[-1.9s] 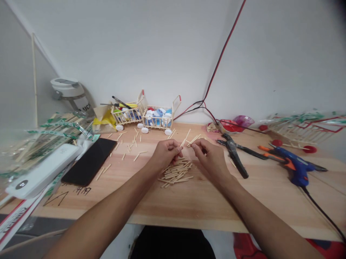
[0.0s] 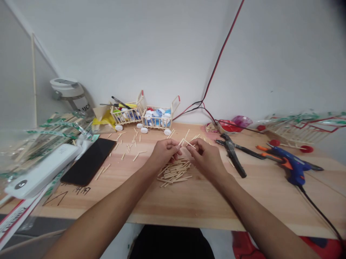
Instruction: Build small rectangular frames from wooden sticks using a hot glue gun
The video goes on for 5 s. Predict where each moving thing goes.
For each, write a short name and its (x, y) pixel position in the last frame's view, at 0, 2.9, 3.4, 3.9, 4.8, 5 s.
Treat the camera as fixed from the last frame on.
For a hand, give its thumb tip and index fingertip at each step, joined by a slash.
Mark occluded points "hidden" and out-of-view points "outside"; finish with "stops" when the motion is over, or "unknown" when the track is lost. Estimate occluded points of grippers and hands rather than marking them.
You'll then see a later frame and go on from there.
short wooden stick: (181, 143) (173, 135) (172, 135) (172, 135) (176, 139) (176, 139)
short wooden stick: (189, 143) (182, 134) (181, 135) (181, 134) (184, 138) (183, 138)
left hand: (181, 147)/(180, 148) (175, 138)/(173, 142) (174, 138)/(173, 142) (174, 138)/(173, 141) (178, 142)/(177, 145) (178, 142)/(177, 145)
right hand: (189, 147)/(190, 149) (188, 136)/(188, 131) unknown

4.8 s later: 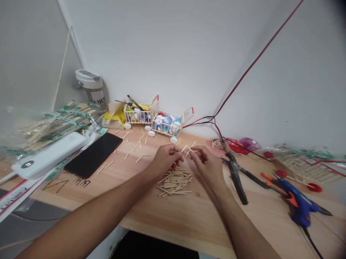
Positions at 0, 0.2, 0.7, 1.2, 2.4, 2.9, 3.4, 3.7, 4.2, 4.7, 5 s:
left hand: (184, 153)/(183, 155) (185, 153)/(183, 155) (184, 152)/(184, 148) (183, 153)/(186, 148) (184, 155)/(187, 151) stops
right hand: (191, 153)/(191, 150) (192, 153)/(191, 153) (192, 154)/(189, 155) (192, 155)/(189, 156) (192, 156)/(189, 158) stops

